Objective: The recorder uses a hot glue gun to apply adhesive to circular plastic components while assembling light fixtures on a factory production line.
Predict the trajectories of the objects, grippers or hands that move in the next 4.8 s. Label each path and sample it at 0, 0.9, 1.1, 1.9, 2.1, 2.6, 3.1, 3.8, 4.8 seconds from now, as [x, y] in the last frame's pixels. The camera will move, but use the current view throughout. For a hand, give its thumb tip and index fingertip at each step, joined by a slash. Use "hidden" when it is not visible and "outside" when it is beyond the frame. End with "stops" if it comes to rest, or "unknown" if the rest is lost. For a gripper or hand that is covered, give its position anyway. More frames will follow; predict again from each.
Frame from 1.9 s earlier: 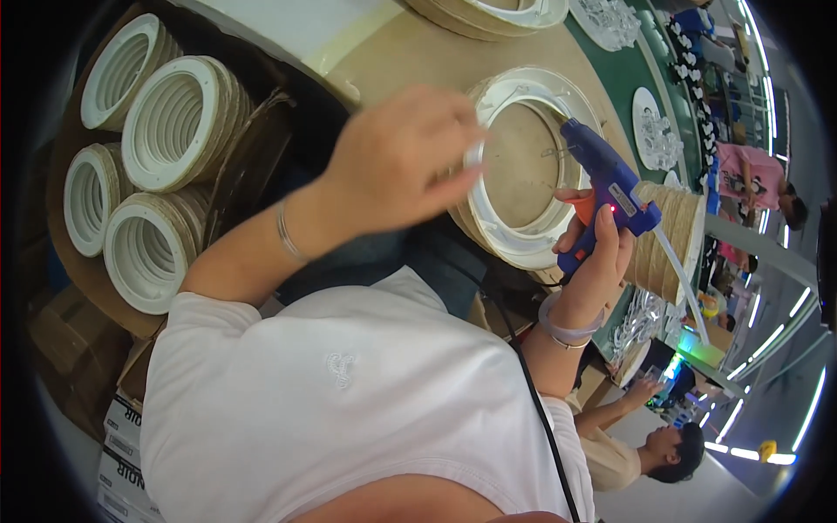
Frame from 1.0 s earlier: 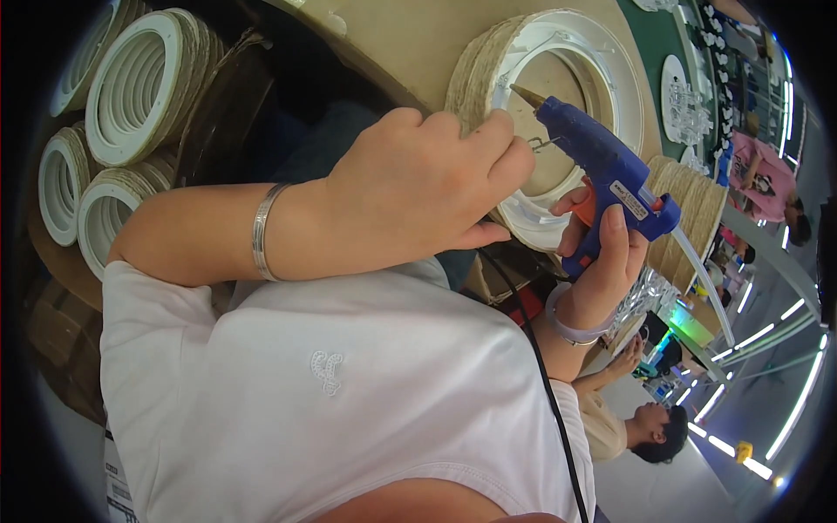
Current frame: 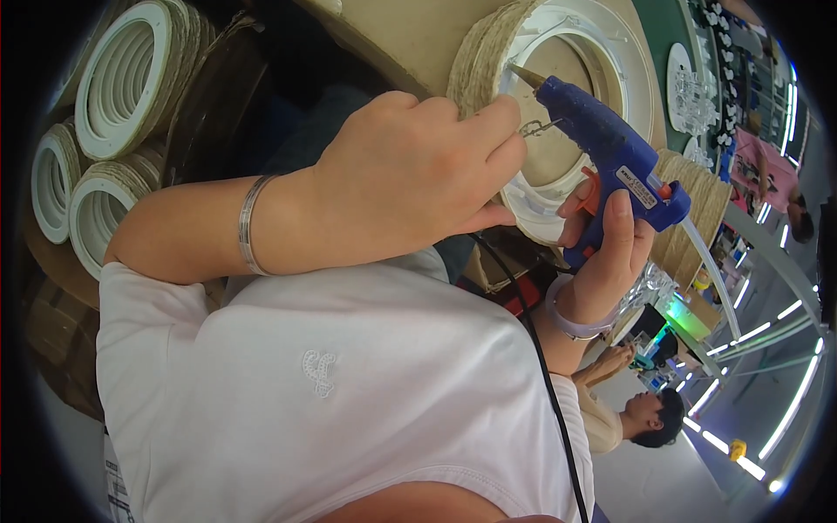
blue hot glue gun: [615, 152] [619, 161] [617, 161] [603, 260] [598, 263] [599, 260] [601, 256] [603, 253] [621, 301]
white twine-wrapped lamp ring: [565, 112] [566, 115] [564, 114] [559, 140] stops
left hand: [480, 211]/[479, 150] [481, 212]/[483, 153] [478, 213]/[482, 152] [471, 192]/[488, 166] [469, 191]/[486, 165] [468, 191]/[485, 164] [465, 191]/[490, 164] [466, 190]/[490, 165] [459, 183]/[482, 157]
right hand: [628, 191]/[602, 165] [632, 197]/[605, 178] [635, 198]/[611, 179] [610, 298]/[600, 249] [601, 301]/[603, 250] [605, 297]/[615, 249] [606, 295]/[603, 259] [611, 289]/[605, 260] [624, 336]/[622, 300]

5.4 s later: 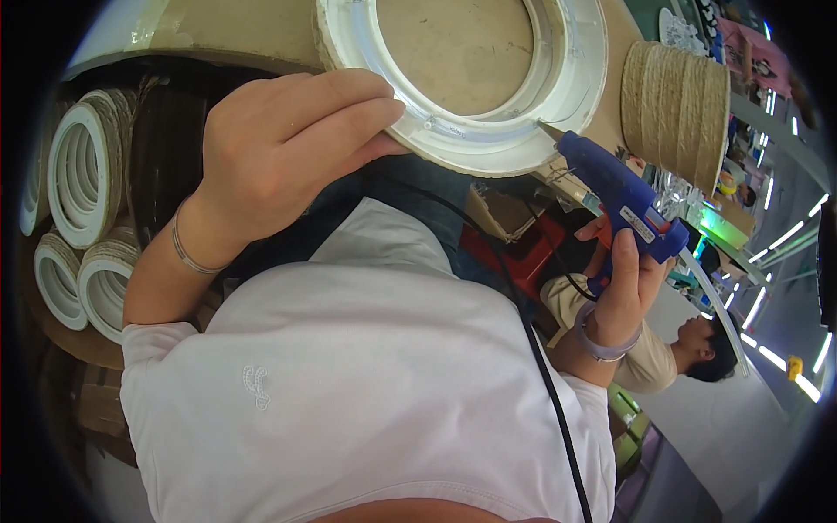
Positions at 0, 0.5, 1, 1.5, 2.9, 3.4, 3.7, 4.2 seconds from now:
blue hot glue gun: [620, 194] [620, 193] [621, 200] [623, 201] [657, 112] stops
left hand: [371, 143]/[386, 104] [368, 143]/[388, 101] [369, 142]/[384, 104] [371, 142]/[386, 104] [385, 151]/[383, 109] stops
right hand: [625, 232]/[621, 200] [626, 231]/[623, 199] [628, 235]/[628, 208] [627, 237]/[626, 213] [667, 139]/[638, 141] stops

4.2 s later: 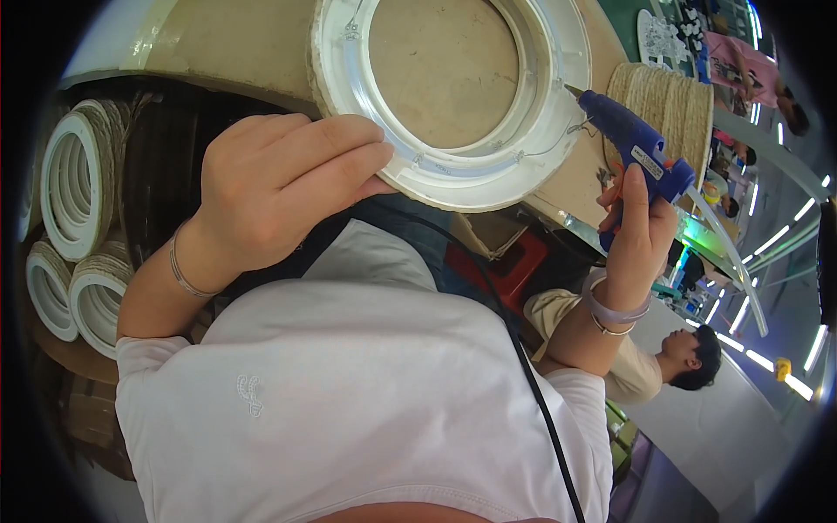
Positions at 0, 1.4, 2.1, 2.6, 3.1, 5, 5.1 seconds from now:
blue hot glue gun: [633, 140] [632, 40] [631, 45] [628, 48] [621, 26] outside outside
white twine-wrapped lamp ring: [450, 80] [454, 60] [455, 63] [455, 64] [449, 59] stops
right hand: [639, 166]/[614, 173] [640, 62]/[614, 66] [637, 67]/[612, 80] [635, 71]/[612, 83] [650, 58]/[607, 49] [594, 23]/[567, 39] [593, 26]/[567, 42]

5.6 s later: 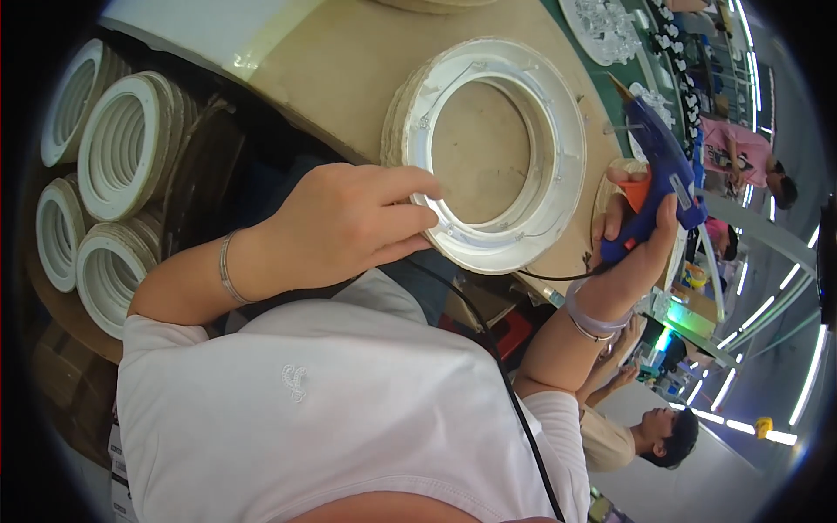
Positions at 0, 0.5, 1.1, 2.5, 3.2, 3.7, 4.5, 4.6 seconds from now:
blue hot glue gun: [660, 160] [654, 259] [647, 280] [536, 167] [501, 171] [506, 167] [536, 180] [541, 187]
white twine-wrapped lamp ring: [489, 154] [498, 160] outside hidden hidden hidden hidden hidden
left hand: [415, 241]/[433, 217] [423, 155]/[422, 107] outside [402, 209]/[411, 183] [411, 211]/[407, 186] [410, 214]/[411, 182] stops
right hand: [673, 198]/[641, 170] [653, 288]/[642, 258] [648, 312]/[631, 288] [541, 203]/[521, 187] [506, 200]/[489, 190] [513, 199]/[495, 192] [536, 214]/[536, 191] [541, 224]/[542, 200]

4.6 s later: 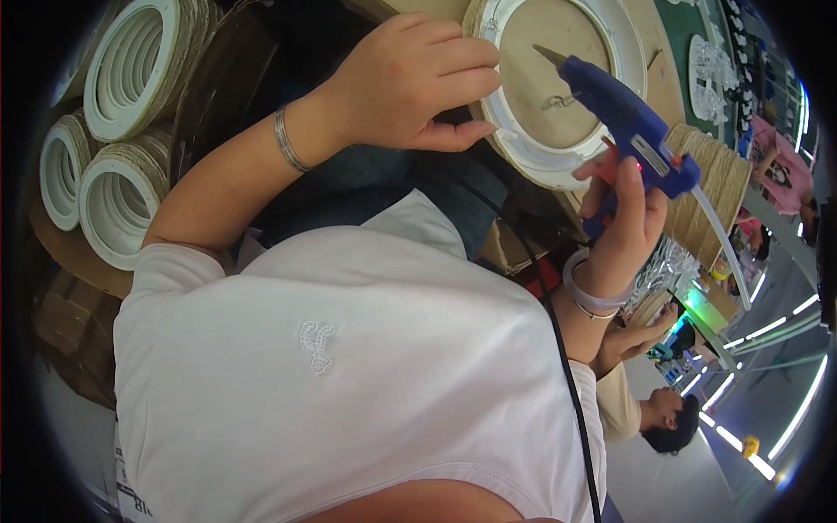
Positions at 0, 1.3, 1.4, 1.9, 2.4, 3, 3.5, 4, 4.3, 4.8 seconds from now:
blue hot glue gun: [628, 120] [601, 196] [601, 195] [603, 197] [603, 191] [653, 242] [630, 225] [627, 220] [627, 218] [628, 225]
left hand: [479, 122]/[490, 79] [491, 109]/[493, 82] [490, 110]/[490, 81] [482, 112]/[483, 81] [479, 106]/[484, 77] [474, 114]/[478, 78] [463, 127]/[494, 80] [461, 129]/[494, 79] [463, 128]/[495, 80] [469, 124]/[500, 78]
right hand: [626, 160]/[624, 136] [606, 227]/[595, 211] [606, 227]/[595, 212] [605, 231]/[616, 206] [610, 229]/[609, 208] [650, 277]/[646, 247] [630, 255]/[622, 235] [625, 248]/[615, 234] [626, 247]/[614, 236] [625, 253]/[613, 243]

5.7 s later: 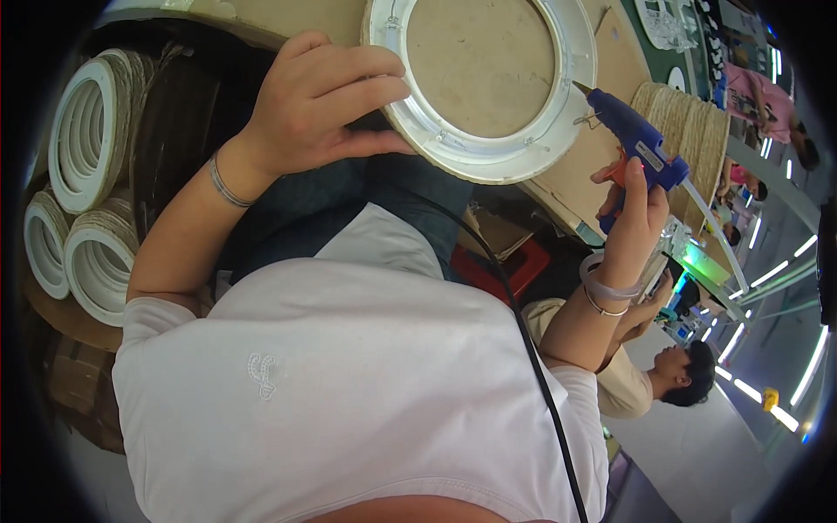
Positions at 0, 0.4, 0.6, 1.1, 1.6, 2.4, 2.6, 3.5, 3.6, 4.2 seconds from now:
blue hot glue gun: [634, 136] [633, 132] [633, 130] [631, 132] [631, 131] [650, 63] [638, 52] [631, 47] stops
right hand: [636, 160]/[618, 155] [634, 156]/[616, 153] [634, 155]/[616, 160] [632, 154]/[614, 161] [628, 153]/[611, 161] [658, 84]/[634, 82] [641, 69]/[619, 71] [633, 63]/[615, 77] [633, 63]/[614, 77] [630, 68]/[611, 86]

